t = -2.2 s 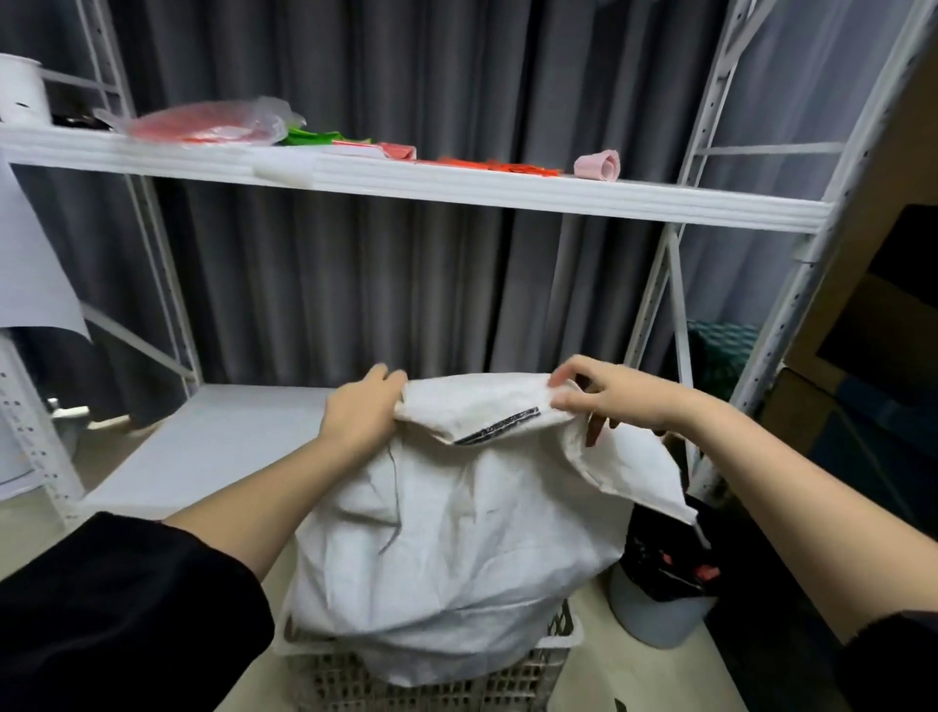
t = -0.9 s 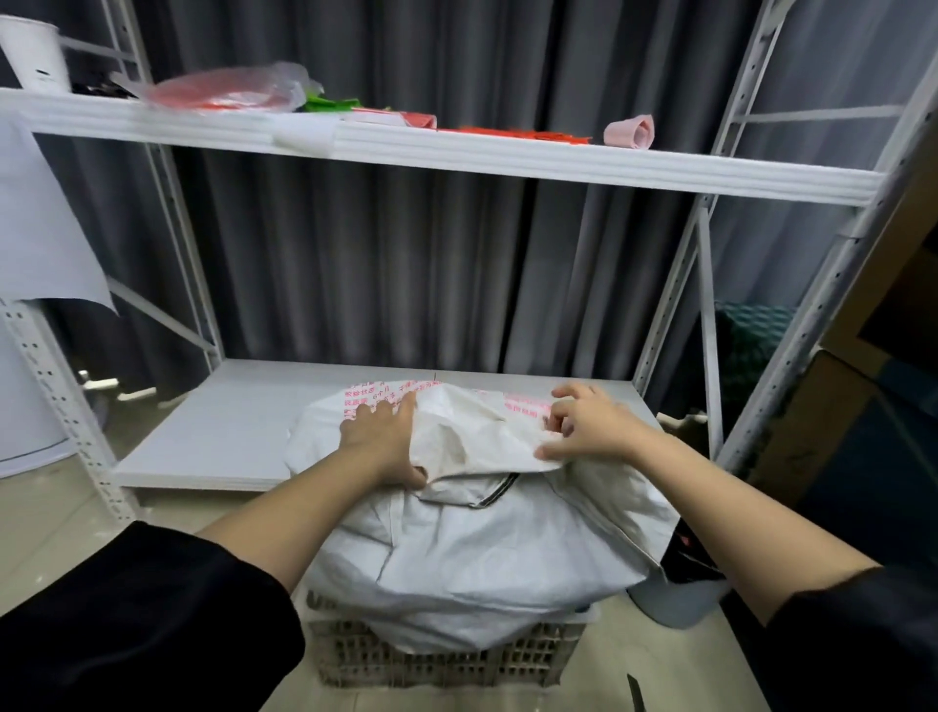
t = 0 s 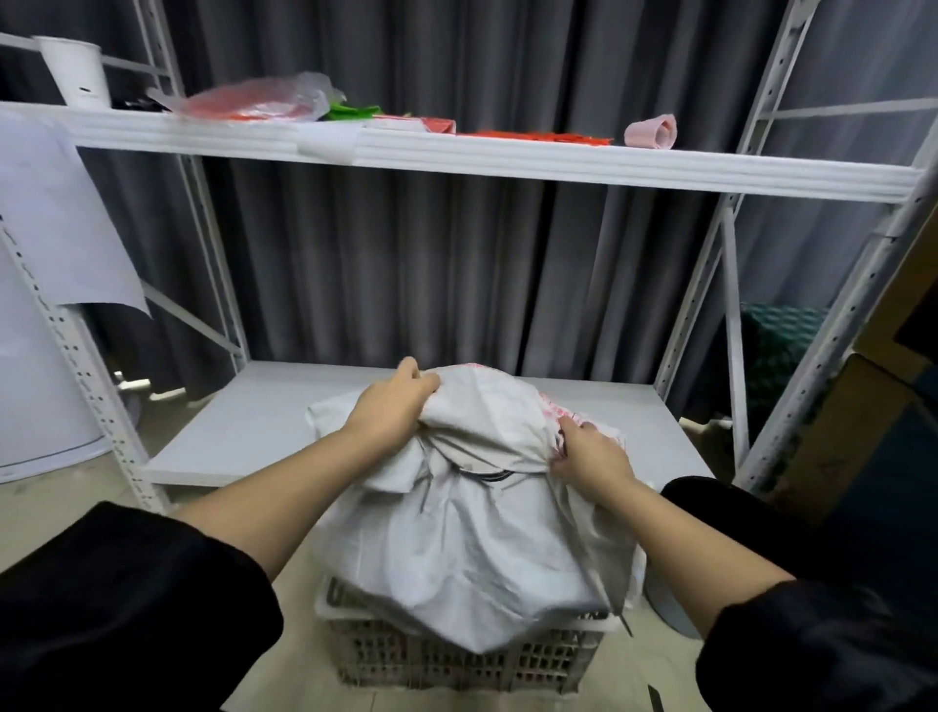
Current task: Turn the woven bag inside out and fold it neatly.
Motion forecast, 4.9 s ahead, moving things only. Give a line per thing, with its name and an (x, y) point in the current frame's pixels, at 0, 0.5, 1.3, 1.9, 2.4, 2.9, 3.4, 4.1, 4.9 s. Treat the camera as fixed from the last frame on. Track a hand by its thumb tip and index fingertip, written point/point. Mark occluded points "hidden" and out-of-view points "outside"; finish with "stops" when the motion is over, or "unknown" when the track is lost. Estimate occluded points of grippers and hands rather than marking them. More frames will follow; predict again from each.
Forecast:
white woven sack with red and blue print: (476, 506) (488, 394) (492, 465) (483, 524) (478, 520) (486, 385) (476, 394) (491, 448) (486, 499)
left hand: (423, 400)/(422, 393) (385, 247)/(395, 233) (424, 404)/(406, 382) (418, 454)/(427, 407) (413, 402)/(420, 391) (387, 237)/(395, 218) (384, 259)/(402, 236) (443, 378)/(435, 348) (439, 395)/(450, 387)
right hand: (553, 457)/(558, 424) (602, 255)/(593, 237) (589, 352)/(586, 338) (559, 485)/(549, 474) (561, 436)/(561, 424) (606, 243)/(608, 230) (597, 254)/(598, 240) (597, 323)/(590, 305) (541, 492)/(558, 409)

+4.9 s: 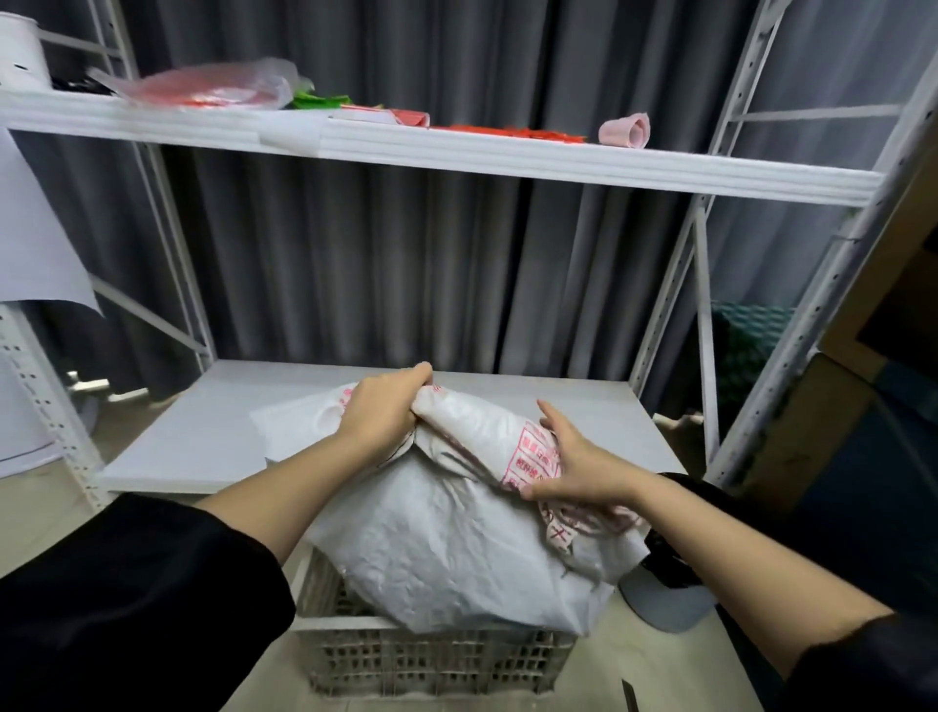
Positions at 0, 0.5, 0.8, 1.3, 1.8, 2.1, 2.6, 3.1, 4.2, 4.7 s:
white woven sack with red and blue print: (457, 506) (464, 490) (445, 445) (442, 428) (445, 440) (460, 402) (467, 468) (474, 498) (491, 544) (459, 409)
left hand: (409, 399)/(420, 391) (353, 420)/(352, 400) (345, 316)/(356, 307) (342, 302)/(347, 289) (343, 304)/(347, 284) (346, 268)/(355, 231) (428, 400)/(410, 309) (430, 404)/(426, 383) (381, 476)/(391, 444) (325, 282)/(314, 269)
right hand: (514, 498)/(532, 411) (525, 389)/(534, 392) (555, 309)/(559, 302) (580, 289)/(578, 269) (581, 310)/(584, 298) (610, 263)/(612, 251) (602, 338)/(603, 323) (556, 500)/(569, 465) (586, 561)/(588, 476) (588, 294)/(602, 281)

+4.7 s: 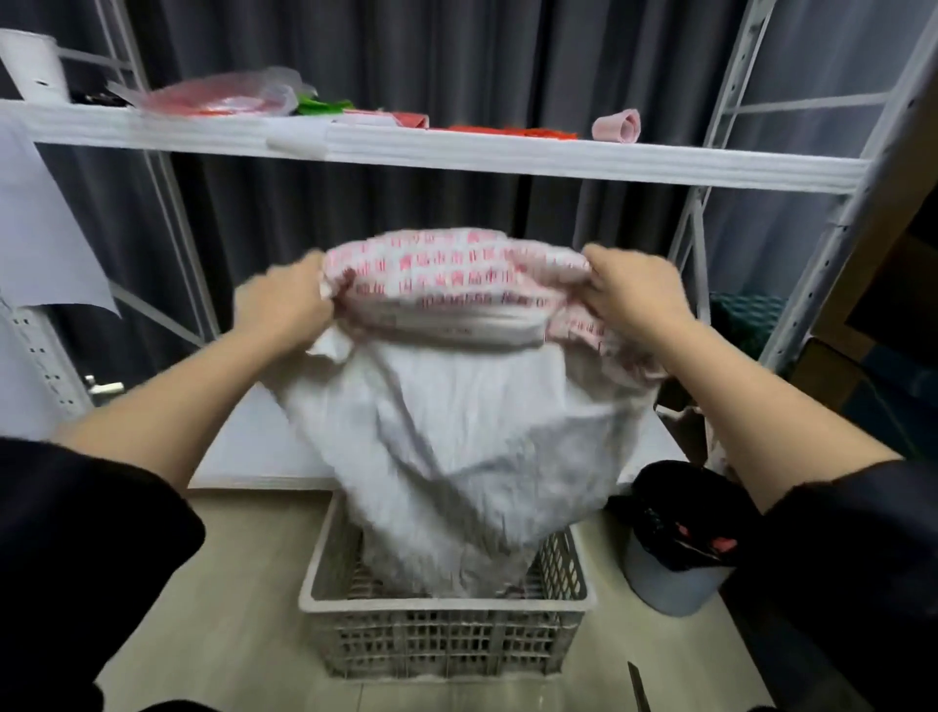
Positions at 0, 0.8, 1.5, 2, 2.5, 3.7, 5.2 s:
white woven sack with red and blue print: (462, 393) (452, 455) (454, 476) (444, 474) (443, 370) (423, 306) (193, 275)
left hand: (334, 276)/(323, 266) (321, 418)/(321, 351) (408, 423)/(424, 385) (376, 407)/(374, 372) (373, 248)/(366, 227) (346, 134)/(323, 94) (175, 183)/(126, 44)
right hand: (580, 282)/(593, 270) (588, 391)/(570, 386) (535, 446)/(527, 367) (526, 395)/(522, 378) (571, 255)/(569, 238) (608, 174)/(613, 149) (435, 254)/(415, 209)

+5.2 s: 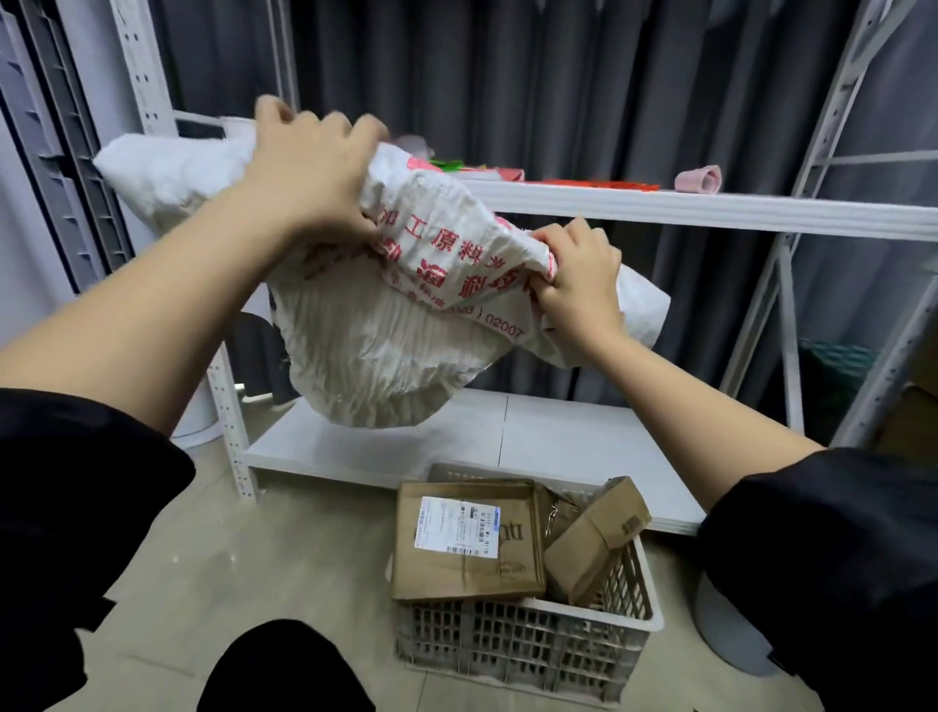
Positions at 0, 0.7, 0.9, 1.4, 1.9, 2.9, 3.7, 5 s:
white woven sack with red and blue print: (396, 279) (303, 407) (314, 455) (352, 553) (329, 537) (329, 537) (329, 537) (279, 568)
wide cardboard box with white shipping label: (469, 539) (469, 539) (469, 539) (461, 525) (466, 523) (464, 460) (449, 464) (432, 473)
left hand: (382, 222)/(368, 140) (283, 319)/(293, 310) (300, 380)/(304, 375) (330, 475)/(326, 470) (400, 487)/(399, 481) (455, 459)/(411, 444) (457, 464)/(435, 462) (272, 470)/(270, 476)
right hand: (542, 277)/(529, 243) (422, 345)/(431, 294) (450, 429)/(474, 394) (498, 506)/(544, 501) (512, 495)/(515, 508) (502, 427)/(521, 429) (453, 441)/(482, 442) (366, 575)/(370, 544)

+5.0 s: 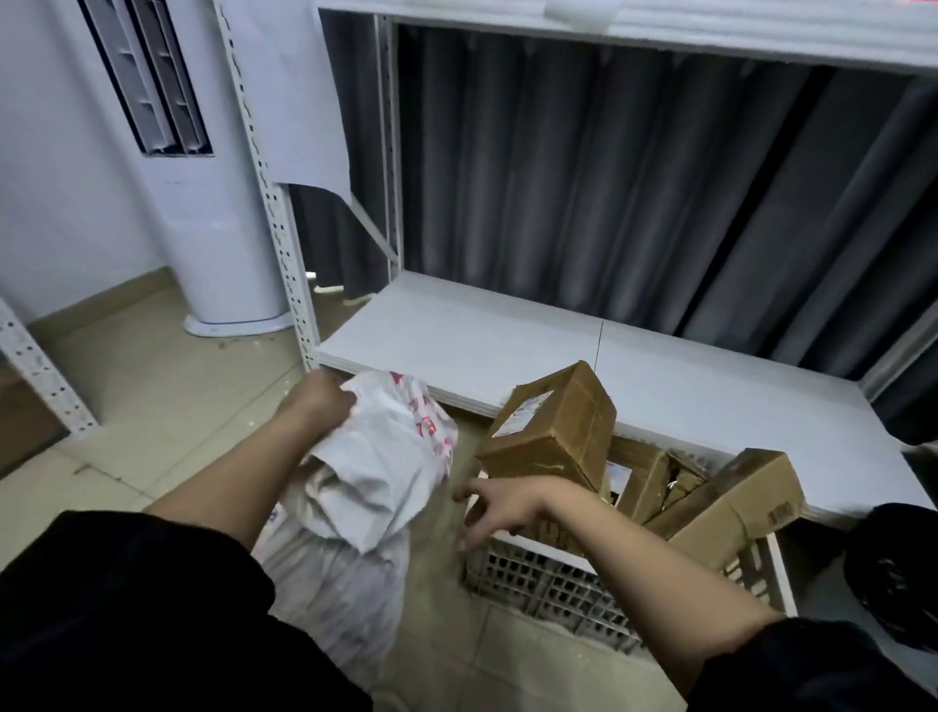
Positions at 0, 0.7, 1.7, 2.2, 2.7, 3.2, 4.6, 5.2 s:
white woven sack with red and blue print: (355, 514) (392, 392) (361, 342) (347, 328) (299, 358) (354, 357) (439, 325) (267, 308)
left hand: (349, 393)/(345, 398) (319, 215)/(328, 218) (249, 105)/(265, 83) (178, 59)/(205, 33) (132, 55)/(169, 38) (340, 55)/(350, 58) (266, 158)/(256, 144) outside
right hand: (456, 540)/(456, 493) (588, 230)/(550, 207) (575, 267)/(593, 305) (582, 310)/(591, 302) (632, 294)/(633, 269) (442, 148)/(519, 157) (674, 82)/(658, 120) (461, 168)/(460, 199)

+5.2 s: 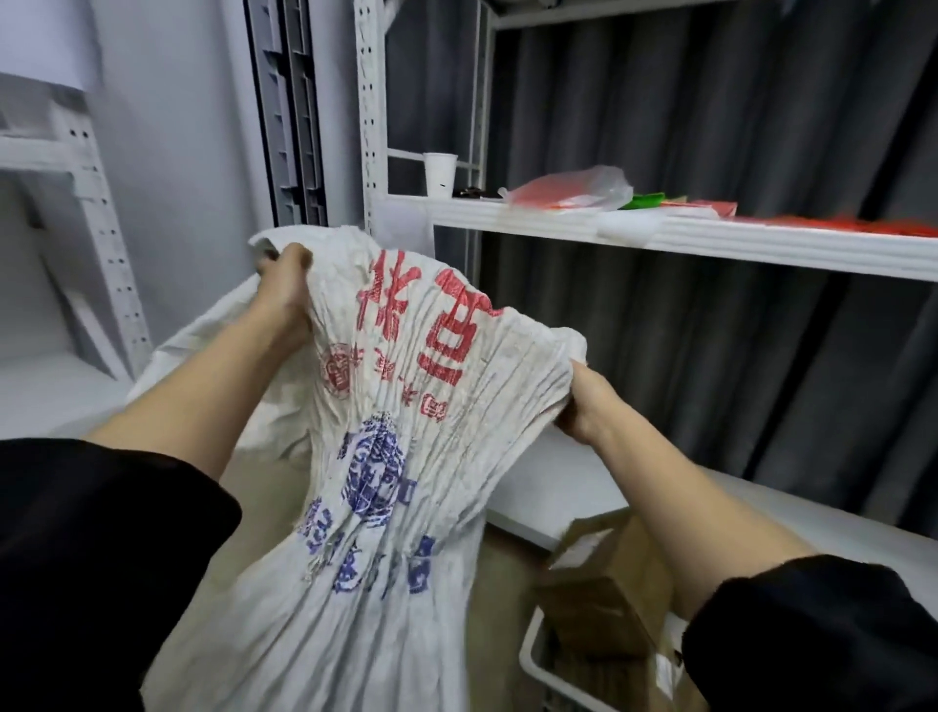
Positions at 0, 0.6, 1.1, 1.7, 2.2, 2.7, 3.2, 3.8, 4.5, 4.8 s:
white woven sack with red and blue print: (388, 448) (463, 441) (464, 442) (498, 490) (509, 505) (442, 421) (468, 479) (481, 519) (429, 487) (416, 450)
left hand: (305, 259)/(290, 256) (253, 248)/(267, 277) (268, 251)/(241, 261) (310, 336)/(307, 344) (387, 388)/(382, 405) (269, 222)/(256, 255) (331, 327)/(338, 330) (320, 385)/(327, 432) (312, 354)/(317, 378) (251, 345)/(252, 323)
right hand: (532, 354)/(530, 371) (672, 291)/(655, 306) (637, 306)/(646, 304) (681, 348)/(666, 344) (666, 349)/(651, 352) (673, 335)/(666, 356) (653, 366)/(644, 359) (675, 366)/(671, 358) (586, 362)/(584, 365) (633, 371)/(638, 341)

